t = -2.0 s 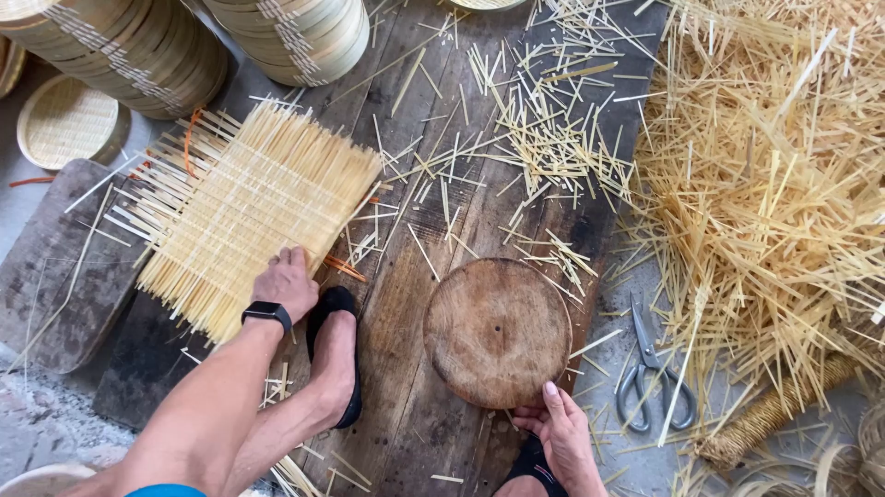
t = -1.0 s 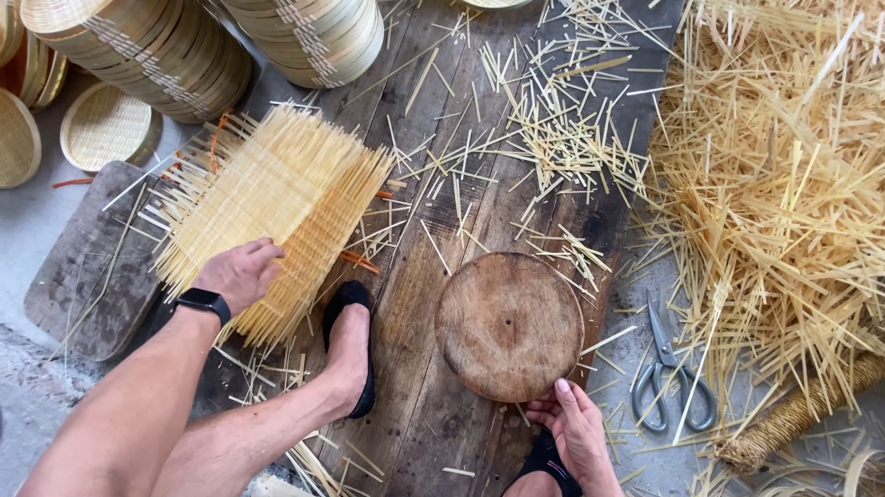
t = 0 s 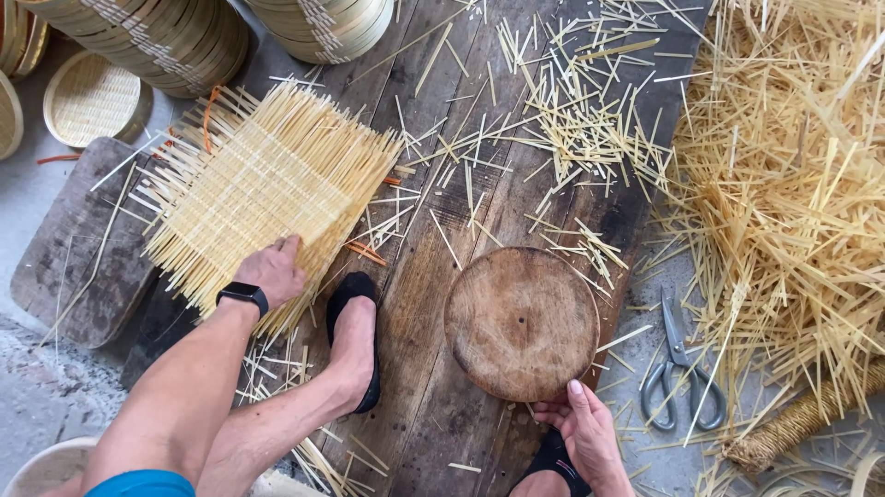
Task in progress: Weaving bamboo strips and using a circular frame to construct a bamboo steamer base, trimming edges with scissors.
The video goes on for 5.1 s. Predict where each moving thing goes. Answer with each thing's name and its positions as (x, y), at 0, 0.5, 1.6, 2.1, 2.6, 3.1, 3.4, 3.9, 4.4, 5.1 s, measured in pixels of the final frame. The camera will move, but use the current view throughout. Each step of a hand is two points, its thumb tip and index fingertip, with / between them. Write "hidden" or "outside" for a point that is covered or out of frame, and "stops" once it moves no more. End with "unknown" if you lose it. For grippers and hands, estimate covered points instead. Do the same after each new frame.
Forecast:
woven bamboo mat: (270, 204) (431, 189) (518, 299) (520, 296) (519, 283) (526, 267) (530, 268) (540, 279) (551, 288) (562, 298)
bamboo hoop: hidden hidden hidden hidden hidden outside outside outside outside (683, 433)
left hand: (297, 269)/(292, 235) (403, 270)/(424, 251) (478, 326)/(462, 278) (482, 327)/(457, 269) (487, 315)/(467, 263) (494, 308)/(478, 254) (496, 292)/(480, 244) (503, 265)/(477, 223) (524, 270)/(499, 228) (632, 263)/(657, 272)
right hand: (576, 385)/(555, 386) (645, 368)/(598, 350) (557, 353)/(597, 338) (559, 350)/(599, 333) (653, 398)/(695, 387) outside outside outside outside outside/(749, 495)

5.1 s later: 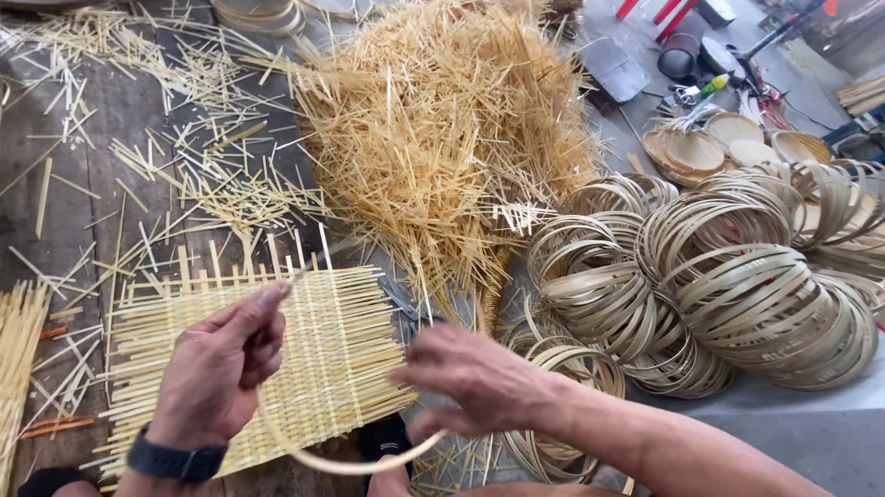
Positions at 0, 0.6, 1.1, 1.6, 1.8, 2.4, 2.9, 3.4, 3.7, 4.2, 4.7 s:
bamboo hoop: (353, 380) (383, 427) (327, 372) (327, 405) (299, 353) (263, 354) (254, 372) (257, 374) (263, 369) (264, 396) (275, 388)
left hand: (257, 299)/(284, 294) (270, 312)/(290, 392) (200, 308)/(236, 324) (221, 328)/(209, 364) (171, 322)/(180, 353) (160, 354)/(159, 358) (169, 392)/(158, 392) (169, 393)/(156, 393) (179, 388)/(168, 389) (169, 414)/(158, 412) (239, 316)/(243, 306)
right hand: (410, 435)/(395, 382) (303, 379)/(311, 371) (381, 283)/(377, 266) (375, 304)/(364, 328) (402, 286)/(375, 304) (342, 323)/(344, 317) (325, 342)/(329, 335) (329, 344)/(335, 336) (333, 337)/(340, 330) (337, 353)/(340, 349) (237, 475)/(234, 418)

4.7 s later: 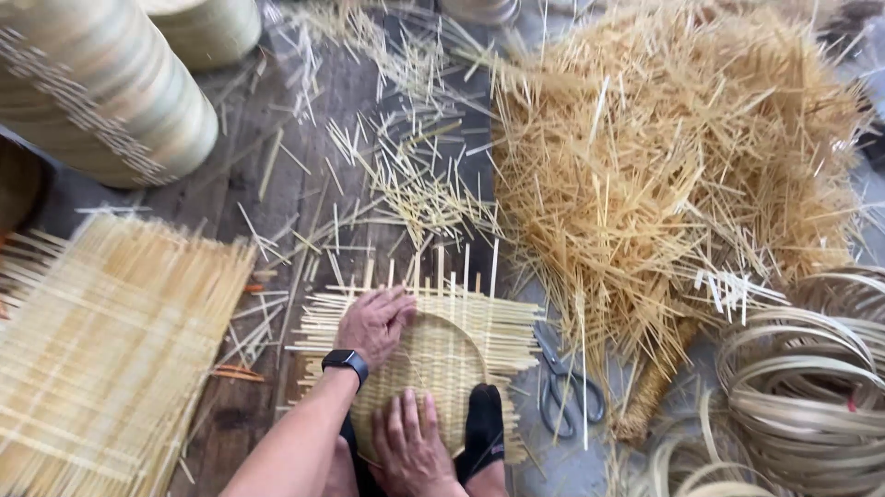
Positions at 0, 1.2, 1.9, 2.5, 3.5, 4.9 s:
round wooden mold: hidden hidden hidden hidden (406, 360) (403, 392)
woven bamboo mat: (418, 380) (415, 366) (406, 388) (415, 380) (424, 363) (420, 391)
bamboo hoop: (418, 387) (402, 376) (394, 398) (406, 392) (405, 366) (403, 394)
gray metal scissors: (563, 381) (563, 381) (563, 381) (563, 381) (560, 361) (490, 378)
left hand: (407, 306)/(412, 296) (409, 300)/(384, 323) (412, 305)/(384, 330) (383, 308)/(364, 340) (371, 431)/(391, 422) (412, 424)/(413, 356)
right hand: (367, 459)/(379, 406) (463, 327)/(477, 337) (445, 319)/(455, 348) (460, 309)/(457, 344) (564, 399)/(572, 402) (505, 388)/(521, 389)

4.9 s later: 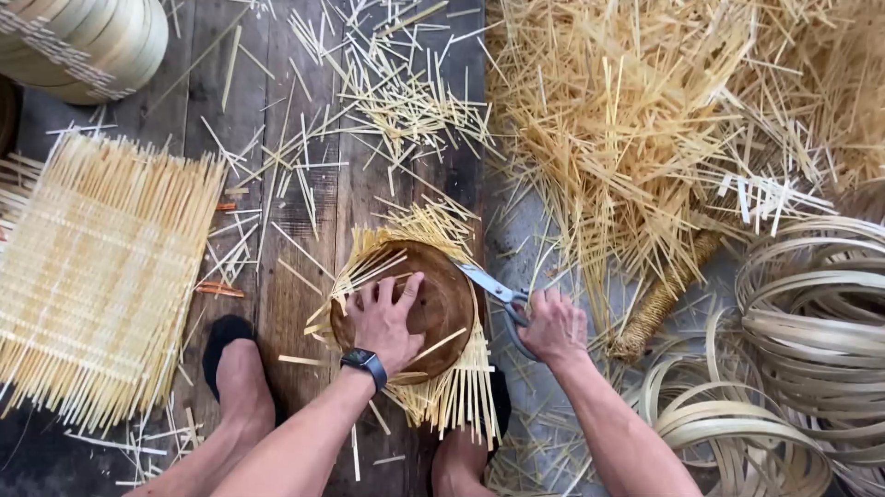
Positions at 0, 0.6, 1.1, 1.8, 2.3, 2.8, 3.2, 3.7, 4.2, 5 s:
gray metal scissors: (503, 298) (492, 286) (500, 278) (504, 280) (498, 281) (503, 285) (503, 285) (505, 283) (503, 279) (491, 279)
left hand: (416, 340)/(417, 274) (396, 343)/(436, 290) (452, 327)/(386, 259) (445, 326)/(376, 268) (425, 350)/(402, 266) (398, 354)/(422, 271) (414, 350)/(421, 272) (429, 358)/(430, 299) (440, 352)/(427, 276) (427, 353)/(418, 267)
right hand: (517, 309)/(535, 310) (515, 295)/(528, 294) (506, 285)/(535, 282) (508, 294)/(538, 287) (521, 297)/(529, 285) (531, 293)/(538, 293) (529, 291)/(536, 286) (526, 307)/(538, 286) (529, 300)/(528, 297) (525, 303)/(527, 276)

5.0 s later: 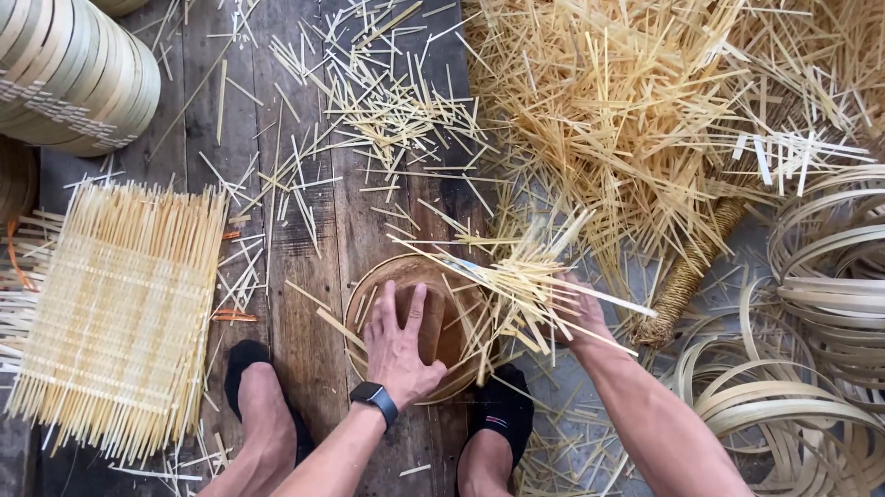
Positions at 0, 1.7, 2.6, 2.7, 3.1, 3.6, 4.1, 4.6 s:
round wooden mold: (418, 329) (416, 341) (416, 343) (416, 343) (433, 350) (423, 344) (427, 353) (428, 327)
bamboo hoop: (418, 330) (416, 342) (416, 345) (416, 345) (431, 351) (424, 346) (426, 356) (426, 333)
gray metal scissors: (498, 279) (535, 253) (598, 278) (586, 289) (572, 296) stops
left hand: (441, 362)/(417, 277) (404, 375)/(459, 327) (405, 271)/(390, 254) (423, 267)/(408, 256) (469, 279)/(460, 274) (368, 290)/(363, 291) (365, 303)/(364, 299) (375, 359)/(384, 357)
right hand: (539, 299)/(539, 271) (564, 275)/(560, 285) (596, 303)/(629, 289) (574, 329)/(611, 305) (496, 331)/(505, 336) (699, 223)/(636, 212) (499, 337)/(496, 333) (486, 356)/(481, 363)

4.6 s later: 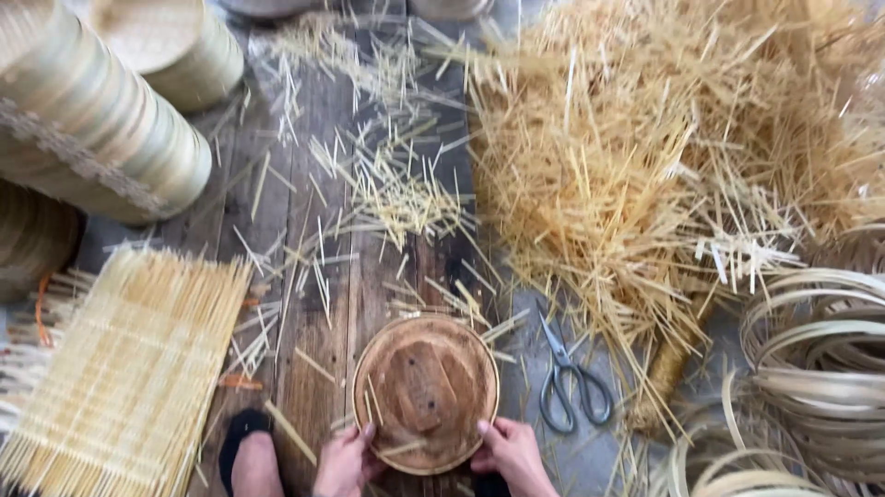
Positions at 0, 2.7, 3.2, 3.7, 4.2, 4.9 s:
round wooden mold: (425, 392) (453, 407) (392, 386) (381, 371) stops
bamboo hoop: (425, 393) (327, 66) stops
woven bamboo mat: (127, 380) (127, 380) (127, 380) (133, 353) (110, 337) (191, 206)
left hand: (371, 423)/(379, 423) (413, 399)/(427, 408) (231, 382)/(182, 352) (202, 398)/(171, 397) (127, 378)/(124, 369) (176, 338)/(189, 323)
right hand: (480, 422)/(475, 431) (511, 426)/(485, 404) (460, 409)/(453, 398) (497, 402)/(493, 394) (507, 406)/(500, 403) (509, 374)/(493, 369)

